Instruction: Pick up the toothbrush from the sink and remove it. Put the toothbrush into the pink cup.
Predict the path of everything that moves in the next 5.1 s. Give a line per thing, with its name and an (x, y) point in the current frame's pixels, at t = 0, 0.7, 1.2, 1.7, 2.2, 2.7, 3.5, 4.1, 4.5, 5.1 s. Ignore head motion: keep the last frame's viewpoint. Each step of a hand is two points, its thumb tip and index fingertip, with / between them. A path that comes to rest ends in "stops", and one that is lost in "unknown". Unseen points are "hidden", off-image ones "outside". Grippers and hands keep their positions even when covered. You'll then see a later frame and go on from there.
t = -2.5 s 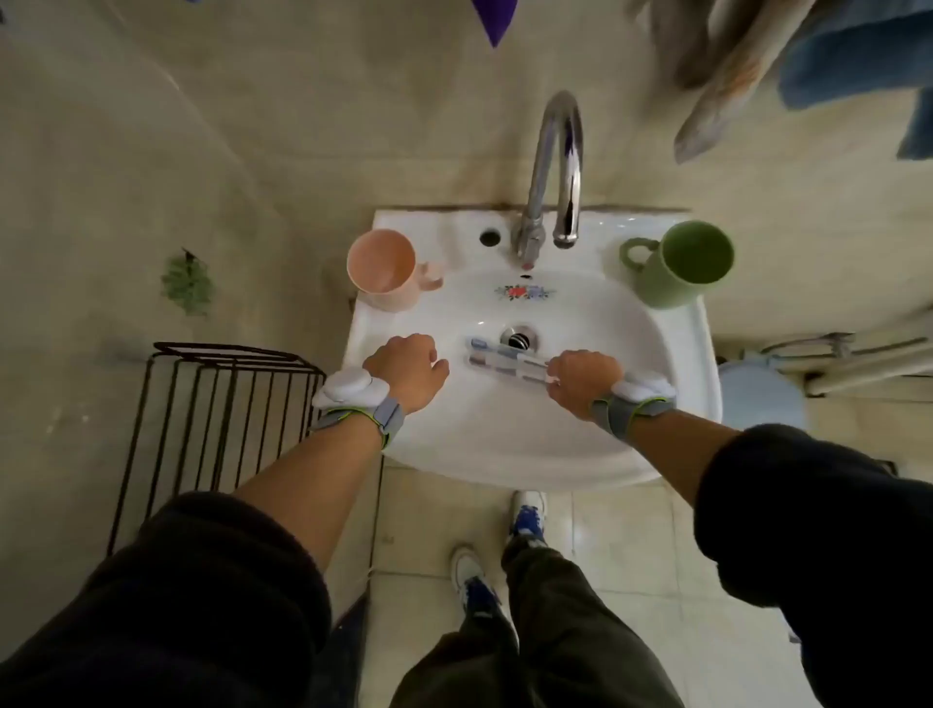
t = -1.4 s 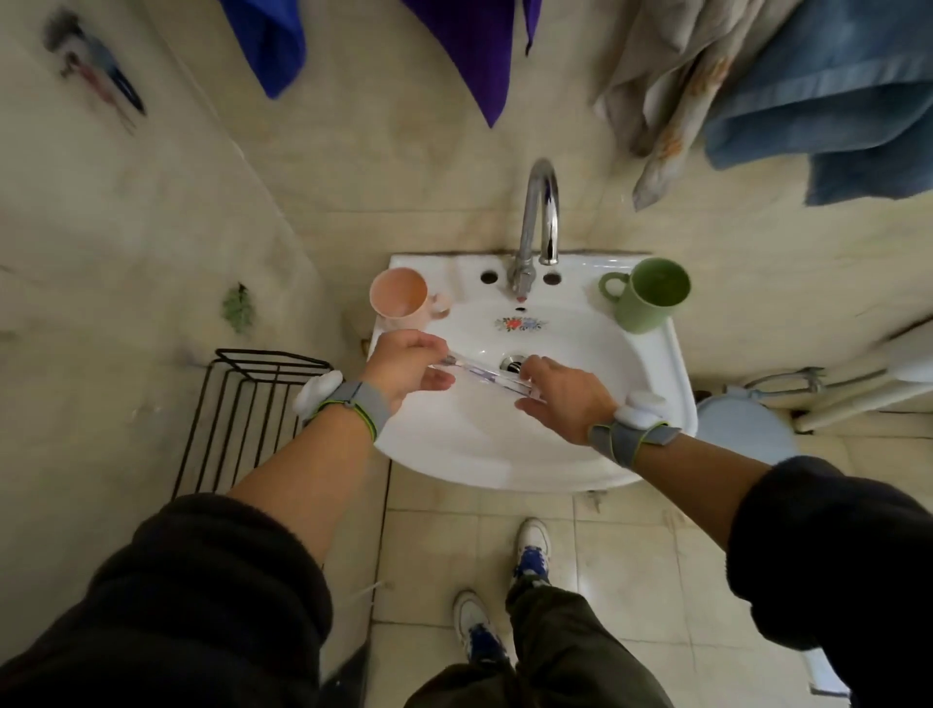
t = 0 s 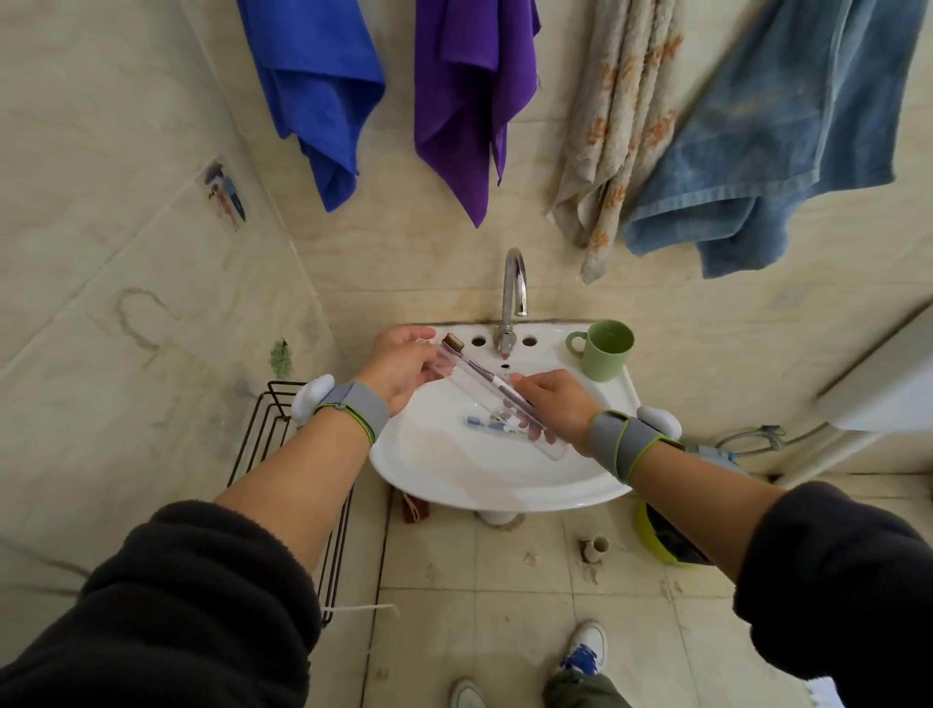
pink-purple toothbrush: (497, 384) (491, 377) (489, 393) (467, 403) (444, 365) (428, 323) (401, 330) stops
clear plastic toothbrush case: (494, 399) (490, 399) (474, 397) (451, 406) (429, 371) (392, 354) (391, 390) (391, 349) (425, 363) (475, 404)
left hand: (438, 364)/(437, 335) (444, 342)/(450, 337) (433, 343)/(443, 337) (414, 349)/(422, 349) (384, 325)/(400, 320) (351, 324)/(361, 326) (347, 361)/(352, 359) (351, 335)/(355, 333) (402, 342)/(398, 339) (440, 379)/(430, 388)
right hand: (516, 375)/(510, 412) (480, 385)/(485, 378) (464, 382)/(479, 374) (446, 387)/(460, 390) (437, 368)/(452, 370) (427, 327)/(438, 330) (399, 333)/(414, 341) (399, 380)/(402, 360) (455, 395)/(460, 394) (512, 415)/(518, 432)

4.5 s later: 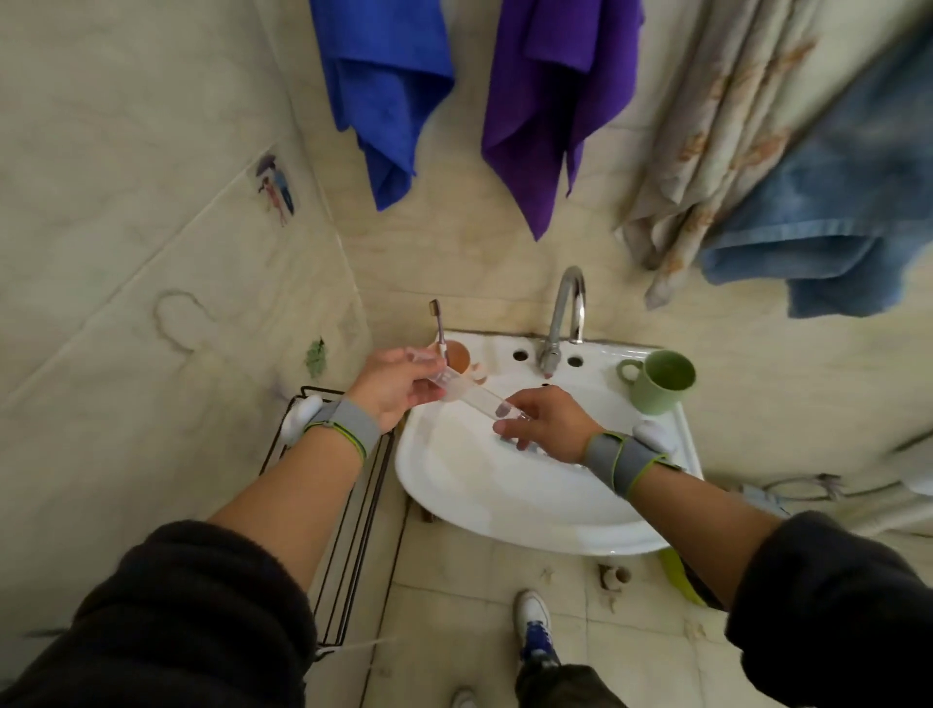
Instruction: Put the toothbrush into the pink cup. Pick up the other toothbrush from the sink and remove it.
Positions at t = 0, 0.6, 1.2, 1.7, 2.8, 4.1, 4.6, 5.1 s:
blue toothbrush: (543, 449) (543, 449) (543, 449) (536, 449) (509, 406) (509, 424) (524, 420) (544, 445)
clear plastic toothbrush case: (466, 388) (514, 432) (537, 461) hidden hidden hidden hidden hidden
clear plastic toothbrush case: (543, 449) (543, 449) (543, 449) (536, 449) (509, 406) (500, 432) (511, 429) (527, 440)
left hand: (444, 364)/(440, 360) (480, 403)/(467, 409) (489, 433)/(488, 440) (503, 442)/(502, 449) (487, 379)/(493, 381) (463, 378)/(470, 356) (490, 370)/(500, 343) (531, 378)/(549, 354)
right hand: (496, 427)/(500, 425) (553, 449)/(558, 468) (566, 469)/(570, 478) (559, 458)/(561, 455) (541, 410)/(535, 449) (517, 411)/(523, 421) (508, 410)/(521, 406) (531, 429)/(549, 436)

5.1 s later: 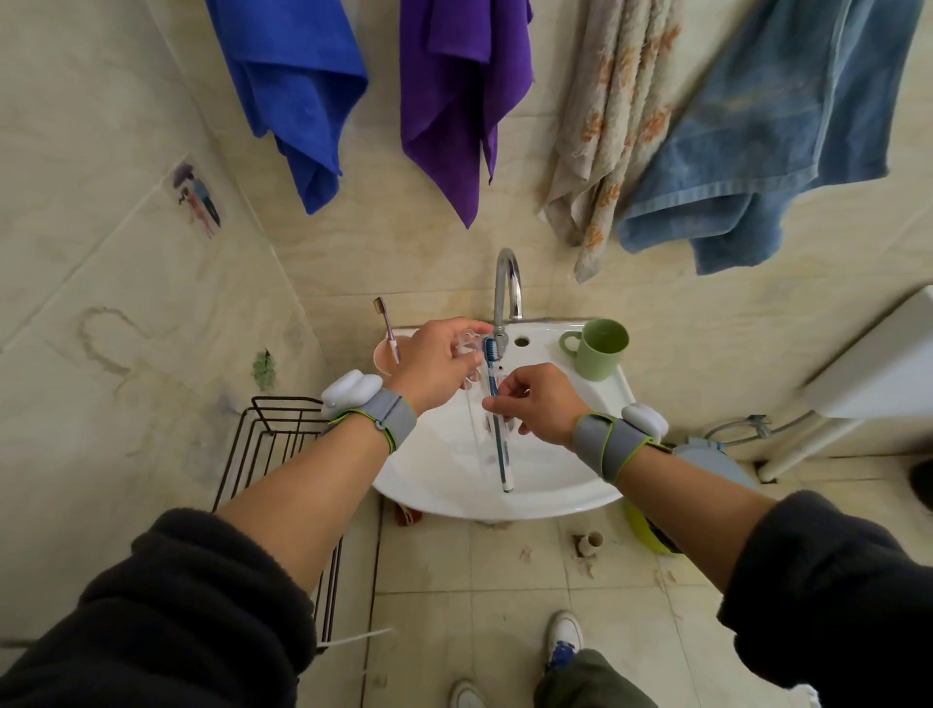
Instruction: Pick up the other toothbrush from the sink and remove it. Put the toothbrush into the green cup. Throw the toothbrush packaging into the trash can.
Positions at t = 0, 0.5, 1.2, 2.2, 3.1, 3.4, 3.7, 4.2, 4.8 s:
blue toothbrush: (497, 415) (536, 367) (556, 339) (606, 320) stops
clear plastic toothbrush case: (480, 410) (518, 359) (535, 325) (521, 368) (486, 403) (475, 419) (462, 429) (451, 458) (496, 417)
left hand: (476, 353)/(490, 329) (505, 315)/(519, 290) (524, 290)/(533, 270) (516, 346)/(524, 331) (450, 387)/(449, 390) (448, 396)/(450, 399) (427, 402)/(429, 410) (432, 437)/(415, 433) (478, 396)/(468, 386)
right hand: (483, 402)/(501, 406) (524, 362)/(532, 361) (551, 333)/(554, 344) (602, 322)/(609, 332) (524, 431)/(523, 430) (510, 433)/(512, 447) (513, 424)/(521, 440) (523, 461)/(524, 457) (528, 425)/(534, 435)

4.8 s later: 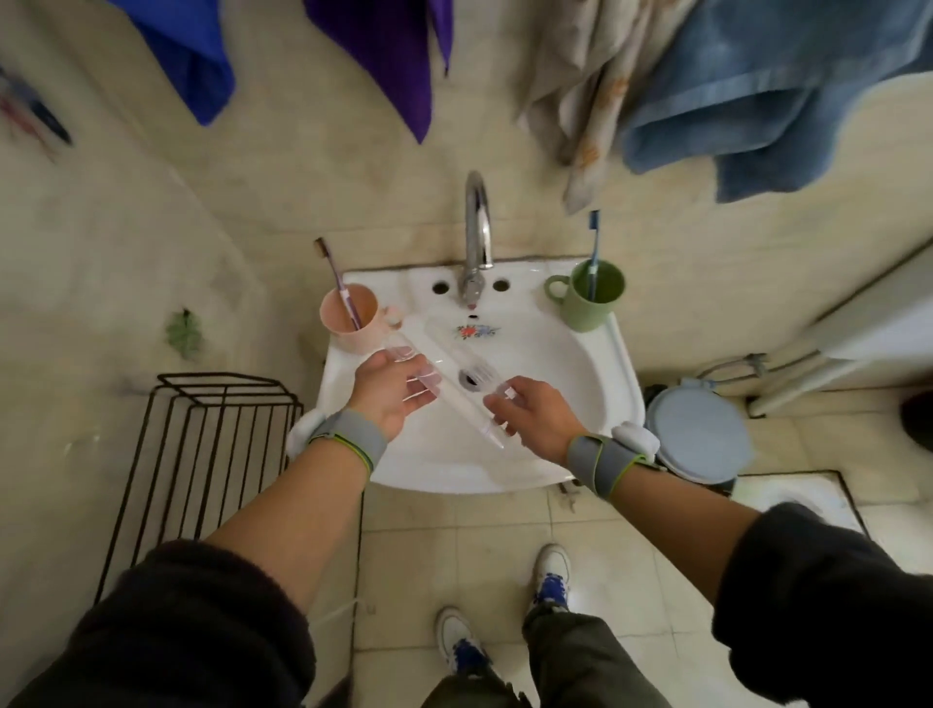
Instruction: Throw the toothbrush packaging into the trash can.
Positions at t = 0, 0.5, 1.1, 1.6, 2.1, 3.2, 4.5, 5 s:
clear plastic toothbrush case: (469, 361) (648, 376) (898, 425) (817, 469) (752, 460) (766, 437) (679, 433) hidden
clear plastic toothbrush case: (449, 391) (623, 384) (869, 425) (798, 466) (739, 458) (753, 435) (675, 434) hidden
gray round trash can lid: (698, 434) (698, 434) (698, 434) (698, 434) (696, 436) (697, 433) (730, 401) (733, 399)
left hand: (428, 366)/(415, 355) (615, 363)/(609, 356) (791, 433)/(795, 431) (720, 475)/(709, 465) (686, 477)/(680, 465) (684, 466)/(685, 448) (721, 413)/(705, 404) (722, 411)/(706, 403)
right hand: (486, 397)/(495, 407) (648, 436)/(663, 447) (909, 475)/(913, 491) (815, 498)/(821, 512) (746, 480)/(755, 494) (757, 455)/(760, 461) (682, 448)/(688, 447) (687, 440)/(687, 435)

